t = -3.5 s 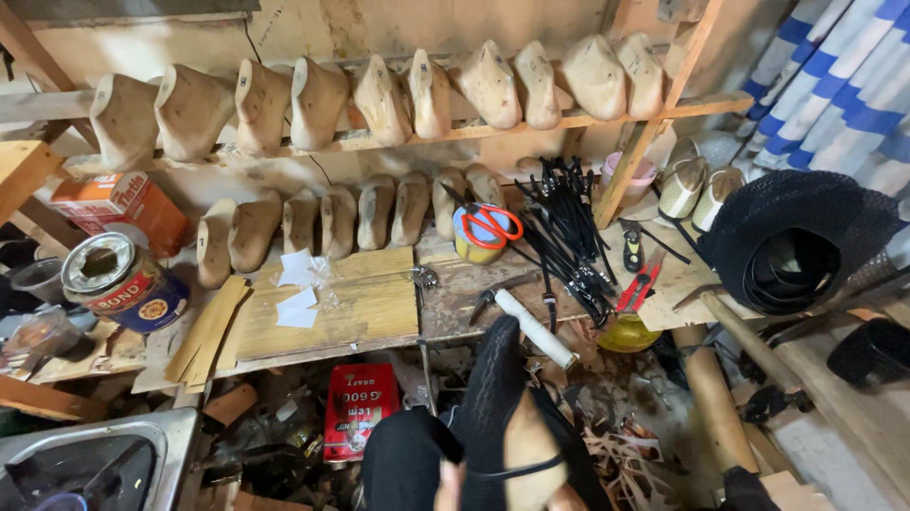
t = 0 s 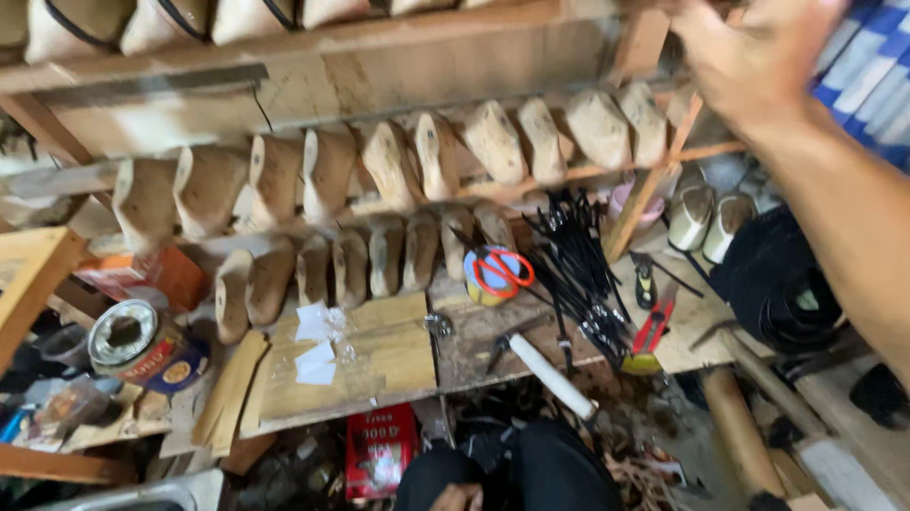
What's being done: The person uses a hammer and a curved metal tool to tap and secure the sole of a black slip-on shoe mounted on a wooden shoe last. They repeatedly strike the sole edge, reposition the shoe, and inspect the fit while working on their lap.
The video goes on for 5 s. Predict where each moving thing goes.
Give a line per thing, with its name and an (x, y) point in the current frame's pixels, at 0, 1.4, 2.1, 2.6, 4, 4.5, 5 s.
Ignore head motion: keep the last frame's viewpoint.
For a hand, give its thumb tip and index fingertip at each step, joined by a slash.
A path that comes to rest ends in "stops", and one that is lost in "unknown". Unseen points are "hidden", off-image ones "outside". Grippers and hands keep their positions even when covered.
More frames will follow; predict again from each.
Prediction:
wooden shoe last with tan insole: hidden (499, 493) outside outside outside outside outside
black mesh shoe upper: hidden hidden outside hidden (779, 307) outside outside
left hand: (482, 464)/(473, 452) outside/(462, 458) outside outside/(509, 508) outside/(519, 505) outside outside
right hand: (671, 17)/(677, 2) (743, 349)/(768, 347) (876, 274)/(891, 279) unknown

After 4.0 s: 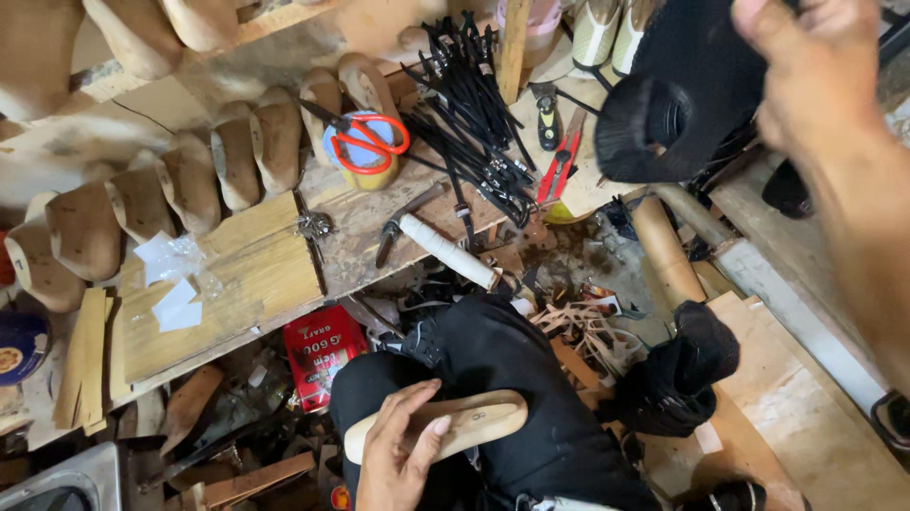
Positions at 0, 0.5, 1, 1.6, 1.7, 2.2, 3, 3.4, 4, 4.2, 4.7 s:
wooden shoe last with tan insole: (448, 424) (380, 436) (441, 434) (445, 432) (445, 430) (439, 429) (412, 401) stops
black mesh shoe upper: (685, 92) (494, 425) (415, 457) (424, 449) (423, 446) (433, 434) (441, 408) (451, 400) (454, 395) (451, 398) (370, 403)
small clear plastic strip: hidden hidden hidden hidden hidden hidden hidden (139, 312) (74, 269) (73, 282) (445, 413)
left hand: (444, 421)/(435, 386) (438, 430)/(430, 420) (333, 502)/(335, 454) (354, 461)/(361, 455) (355, 455)/(359, 455) (351, 449)/(349, 447) (321, 433)/(305, 427) (147, 293)/(121, 287) (62, 231)/(45, 225) (62, 261)/(59, 259) (418, 432)/(413, 424)
right hand: (717, 25)/(728, 7) (505, 406)/(496, 370) (548, 476)/(534, 446) (530, 434)/(519, 393) (531, 436)/(520, 390) (522, 425)/(513, 390) (532, 385)/(533, 331) (552, 380)/(559, 341) (543, 380)/(547, 352) (553, 378)/(554, 356) (490, 439)/(481, 366)

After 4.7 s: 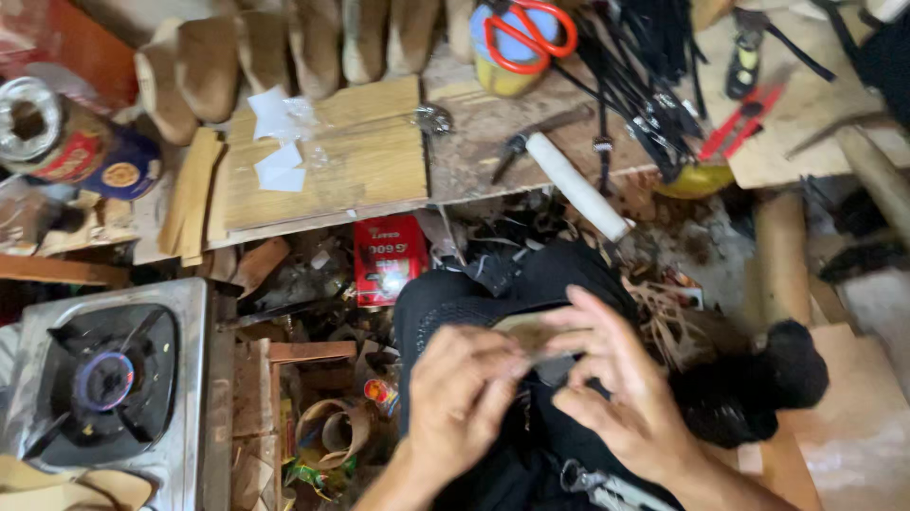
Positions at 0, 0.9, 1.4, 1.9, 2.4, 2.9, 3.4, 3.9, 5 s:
wooden shoe last with tan insole: (523, 329) (523, 329) (523, 329) (523, 329) (523, 329) (523, 329) (523, 329) (497, 343) (516, 350)
black mesh shoe upper: (469, 324) (469, 324) (517, 349) (568, 358) (567, 359) (552, 363) (511, 365) (487, 347) (500, 351)
small clear plastic strip: (537, 358) (575, 375) (627, 341) (652, 329) (641, 332) (635, 332) hidden hidden hidden
left hand: (511, 368)/(512, 359) (455, 363)/(443, 349) (434, 362)/(425, 365) (502, 388)/(492, 391) (508, 397)/(500, 401) (496, 400)/(489, 404) (447, 394)/(443, 394) (406, 363)/(405, 367) (409, 369)/(400, 378)
right hand: (573, 397)/(582, 321) (601, 373)/(592, 364) (656, 350)/(661, 347) (673, 329)/(682, 331) (656, 328)/(670, 327) (651, 328)/(664, 328) (634, 321)/(653, 302) (629, 347)/(614, 311) (616, 348)/(612, 318)

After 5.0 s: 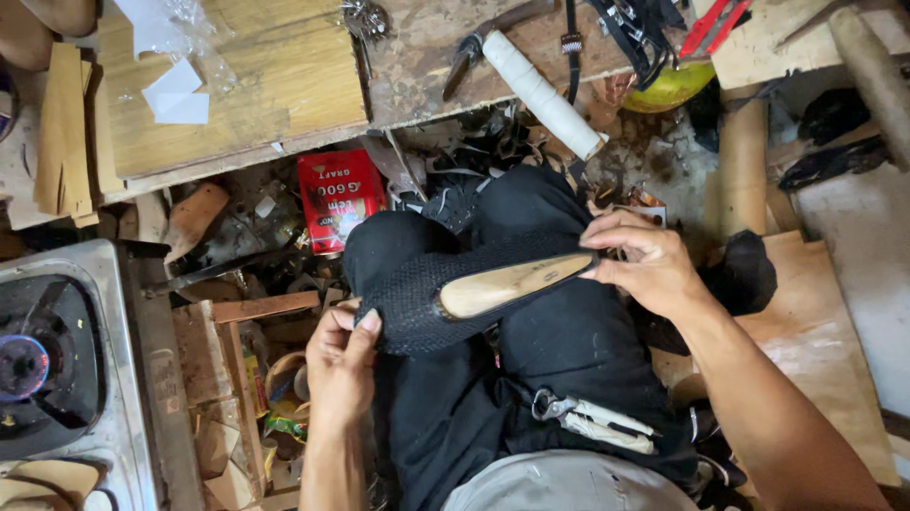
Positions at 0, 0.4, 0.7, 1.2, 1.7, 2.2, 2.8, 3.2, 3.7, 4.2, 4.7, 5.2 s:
wooden shoe last with tan insole: (483, 292) (495, 310) (505, 330) (507, 333) (509, 351) (516, 335) (493, 291) (476, 291) (453, 498) (364, 367) (398, 359) (410, 404)
black mesh shoe upper: (466, 294) (468, 302) (472, 310) (475, 316) (480, 320) (484, 315) (463, 296) (474, 299) (491, 301) (395, 325) (424, 331) (457, 353)
left hand: (371, 319)/(363, 330) (363, 343)/(354, 349) (357, 349)/(350, 356) (370, 351)/(363, 358) (364, 349)/(358, 353) (369, 347)/(365, 352) (412, 326)/(405, 337) (439, 339)/(434, 350) (478, 340)/(472, 268) (305, 284)/(312, 260) (355, 297)/(359, 277) (418, 301)/(421, 282)
right hand: (588, 277)/(584, 246) (600, 297)/(594, 249) (620, 300)/(589, 247) (609, 316)/(593, 263) (626, 292)/(607, 284) (644, 281)/(618, 255) (485, 353)/(485, 326) (485, 329)/(474, 309) (497, 334)/(494, 275) (507, 357)/(489, 298) (506, 371)/(507, 350) (583, 431)/(570, 378)

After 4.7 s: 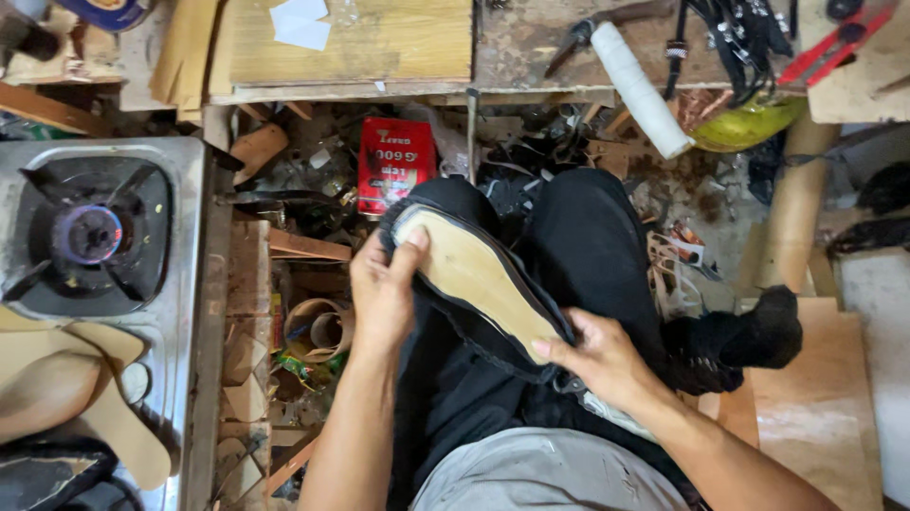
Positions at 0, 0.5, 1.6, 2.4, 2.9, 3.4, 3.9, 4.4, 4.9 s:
wooden shoe last with tan insole: (475, 281) (503, 309) (549, 334) (554, 337) (556, 342) (547, 344) (535, 327) (512, 298) (538, 233)
black mesh shoe upper: (469, 288) (499, 313) (550, 329) (554, 329) (556, 335) (546, 335) (535, 327) (507, 302) (519, 239)
lasting pliers with white handles: (604, 406) (599, 407) (609, 325) (601, 305) (603, 304) (575, 297) (665, 348) (621, 430) (621, 430)
left hand: (420, 237)/(425, 221) (475, 256)/(480, 240) (544, 300)/(542, 253) (556, 300)/(562, 247) (562, 276)/(571, 253) (535, 297)/(549, 244) (520, 294)/(523, 233) (463, 258)/(446, 195) (426, 237)/(438, 188)
right hand: (535, 345)/(537, 329) (594, 421)/(591, 370) (607, 335)/(589, 334) (594, 322)/(593, 299) (608, 331)/(616, 321) (575, 319)/(587, 323) (590, 358)/(598, 335) (627, 336)/(610, 317) (586, 319)/(604, 253)

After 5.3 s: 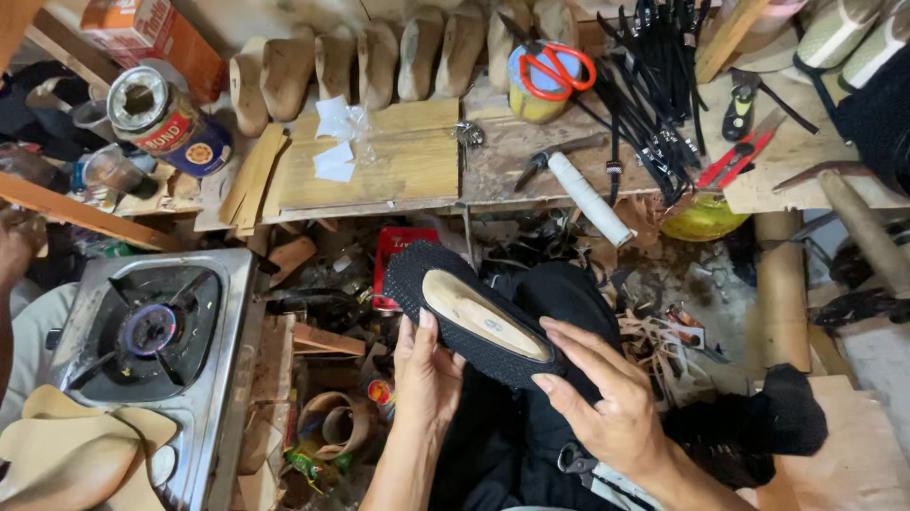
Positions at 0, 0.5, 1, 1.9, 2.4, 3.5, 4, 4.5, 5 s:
wooden shoe last with tan insole: (476, 312) (477, 322) (477, 320) (462, 321) (543, 465) (529, 437) (541, 452) (532, 498) (544, 503)
black mesh shoe upper: (466, 317) (466, 321) (466, 319) (453, 321) (541, 438) (533, 422) (540, 436) (529, 471) (534, 465)
left hand: (424, 316)/(429, 294) (425, 319)/(427, 295) (422, 315)/(426, 298) (403, 316)/(416, 297) (505, 423)/(523, 399) (485, 375)/(481, 388) (488, 382)/(486, 390) (476, 414)/(473, 418) (469, 420)/(559, 422)
right hand: (544, 382)/(552, 333) (549, 382)/(546, 332) (538, 373)/(551, 335) (521, 385)/(538, 361) (584, 400)/(575, 386) (568, 368)/(571, 372) (572, 376)/(575, 375) (574, 413)/(578, 406) (572, 410)/(566, 407)

